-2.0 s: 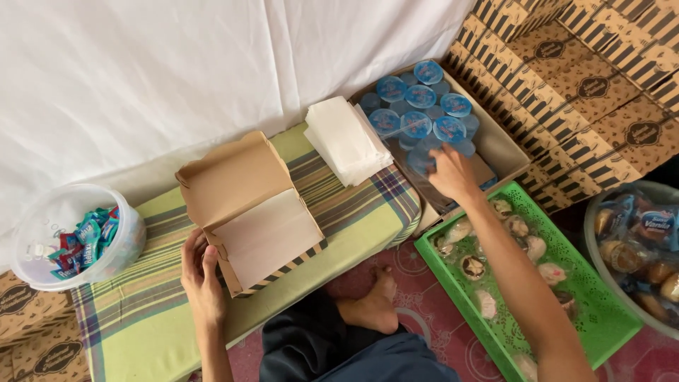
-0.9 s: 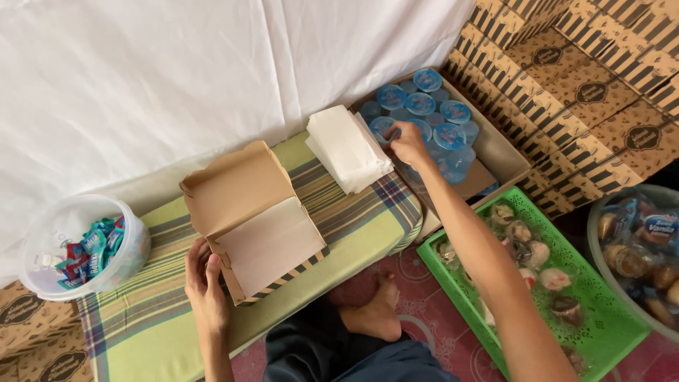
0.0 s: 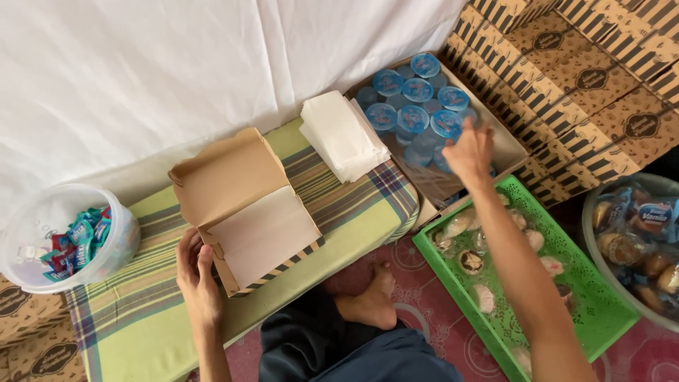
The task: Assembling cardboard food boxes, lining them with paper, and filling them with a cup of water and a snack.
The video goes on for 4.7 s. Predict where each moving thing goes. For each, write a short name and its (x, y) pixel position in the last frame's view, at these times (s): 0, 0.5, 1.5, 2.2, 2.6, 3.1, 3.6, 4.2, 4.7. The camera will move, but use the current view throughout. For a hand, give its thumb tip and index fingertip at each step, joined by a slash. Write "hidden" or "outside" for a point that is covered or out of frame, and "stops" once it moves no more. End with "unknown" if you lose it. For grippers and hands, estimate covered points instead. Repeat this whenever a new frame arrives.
clear water cup with blue lid: (443, 159) (455, 164) (320, 167) (205, 256) (202, 264) (207, 268) (210, 271) (230, 256) (236, 257)
open paper-lined cardboard food box: (248, 213) (249, 215) (243, 213) (239, 213) (239, 214) (235, 214) (226, 219) (240, 213) (243, 214)
left hand: (206, 250)/(201, 230) (207, 250)/(203, 230) (200, 248)/(194, 227) (188, 255)/(191, 229) (187, 255)/(189, 231) (189, 256)/(204, 243) (203, 258)/(206, 247) (210, 257)/(209, 244) (210, 256)/(211, 244)
right hand: (454, 151)/(462, 130) (459, 158)/(479, 119) (354, 140)/(373, 112) (208, 251)/(239, 208) (208, 262)/(230, 217) (216, 270)/(236, 227) (239, 242)/(237, 233) (437, 167)/(441, 160) (433, 176)/(428, 173)

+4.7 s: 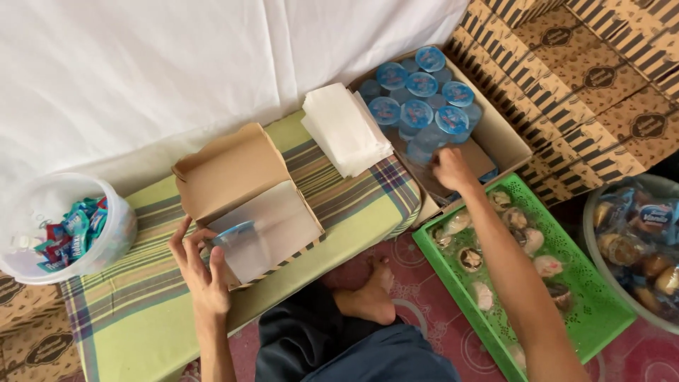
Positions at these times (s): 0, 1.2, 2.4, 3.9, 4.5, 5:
thin clear straw: hidden (263, 193) (257, 238) hidden hidden hidden
left hand: (216, 247)/(217, 235) (207, 253)/(212, 239) (182, 267)/(186, 241) (210, 261)/(189, 239) (213, 258)/(199, 230) (213, 256)/(199, 230)
right hand: (438, 170)/(433, 167) (285, 186)/(274, 189) (276, 234)/(268, 238) (362, 205)/(362, 192) (444, 200)/(437, 193) (469, 191)/(472, 174)

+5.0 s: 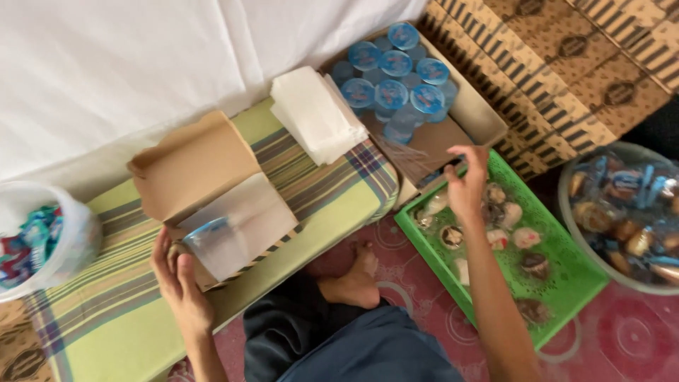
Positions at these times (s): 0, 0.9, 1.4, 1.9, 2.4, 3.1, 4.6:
pale yellow bun in plastic wrap: (437, 203) (466, 208) (340, 209) (264, 233) (275, 227) (277, 246) (268, 223)
left hand: (183, 259)/(166, 233) (187, 261)/(170, 235) (254, 269)/(237, 247) (204, 279)/(198, 251) (252, 273)/(231, 246) (260, 284)/(226, 248) (218, 242)/(222, 245)
right hand: (447, 172)/(448, 155) (470, 215)/(473, 225) (346, 237)/(360, 188) (269, 259)/(254, 242) (287, 266)/(266, 225) (292, 273)/(272, 243) (269, 256)/(270, 212)

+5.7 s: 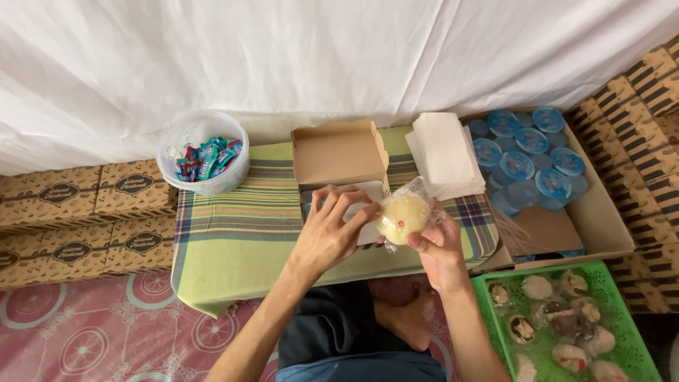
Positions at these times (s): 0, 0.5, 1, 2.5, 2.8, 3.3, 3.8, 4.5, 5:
pale yellow bun in plastic wrap: (405, 215) (405, 221) (402, 222) (375, 220) (366, 227) (363, 231) (366, 232) (360, 227) (360, 227)
left hand: (367, 209)/(378, 211) (354, 215)/(384, 219) (350, 219)/(379, 216) (346, 210)/(356, 212) (331, 214)/(346, 211) (337, 221)/(346, 219) (344, 223)/(337, 227) (342, 225)/(339, 221) (321, 217)/(311, 218)
right hand: (403, 239)/(408, 204) (398, 239)/(409, 210) (393, 241)/(407, 210) (401, 209)/(402, 211) (389, 213)/(389, 212) (387, 223)/(383, 227) (389, 219)/(391, 224) (468, 213)/(466, 207) (663, 305)/outside

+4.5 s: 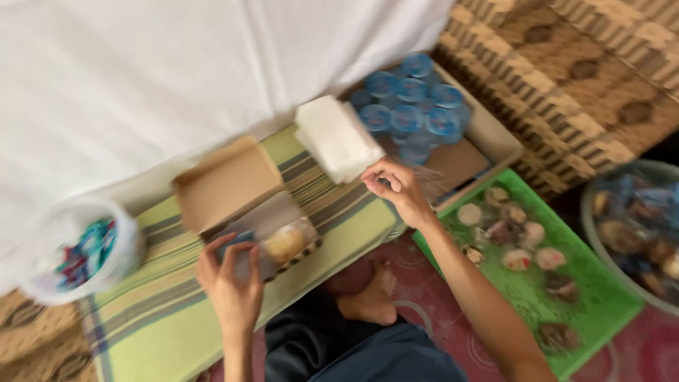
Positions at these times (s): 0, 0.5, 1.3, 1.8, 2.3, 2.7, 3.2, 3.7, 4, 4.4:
round brown pastry in printed wrapper: (619, 236) (619, 236) (634, 235) (630, 216) (479, 159) (391, 175) (322, 184) (254, 212) (253, 212) (256, 227)
left hand: (258, 253)/(253, 250) (245, 249)/(236, 254) (251, 249)/(241, 253) (259, 248)/(252, 256) (260, 253)/(254, 256) (256, 253)/(251, 251) (249, 253)/(248, 256) (254, 255)/(248, 259) (248, 258)/(242, 260) (249, 255)/(246, 255)
right hand: (369, 186)/(365, 181) (559, 187)/(574, 182) (652, 254)/(662, 250) (633, 228)/(662, 231) (481, 159)/(500, 144) (413, 152)/(393, 138) (332, 164)/(344, 141) (252, 221)/(240, 194) (258, 216)/(234, 204) (262, 229)/(231, 216)

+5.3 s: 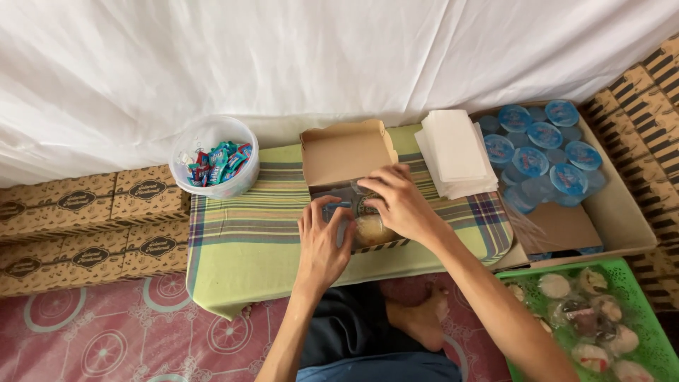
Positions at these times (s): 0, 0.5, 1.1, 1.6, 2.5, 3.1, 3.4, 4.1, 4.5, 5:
round brown pastry in printed wrapper: (367, 202) (380, 203) (377, 205) (374, 201) (380, 197) (372, 200) (372, 200) (370, 197) stops
left hand: (352, 224)/(350, 224) (353, 225)/(357, 184) (353, 225)/(353, 195) (356, 216)/(354, 193) (384, 221)/(390, 204) (308, 173)/(297, 164) (301, 173)/(299, 159) (360, 203)/(336, 199) (231, 172)/(230, 162) (233, 167)/(234, 165)
right hand: (364, 200)/(359, 189) (403, 197)/(393, 186) (397, 202)/(386, 192) (395, 210)/(380, 188) (398, 225)/(389, 200) (405, 223)/(382, 205) (402, 222)/(383, 200) (397, 226)/(384, 204) (392, 224)/(381, 205) (392, 219)/(383, 206)

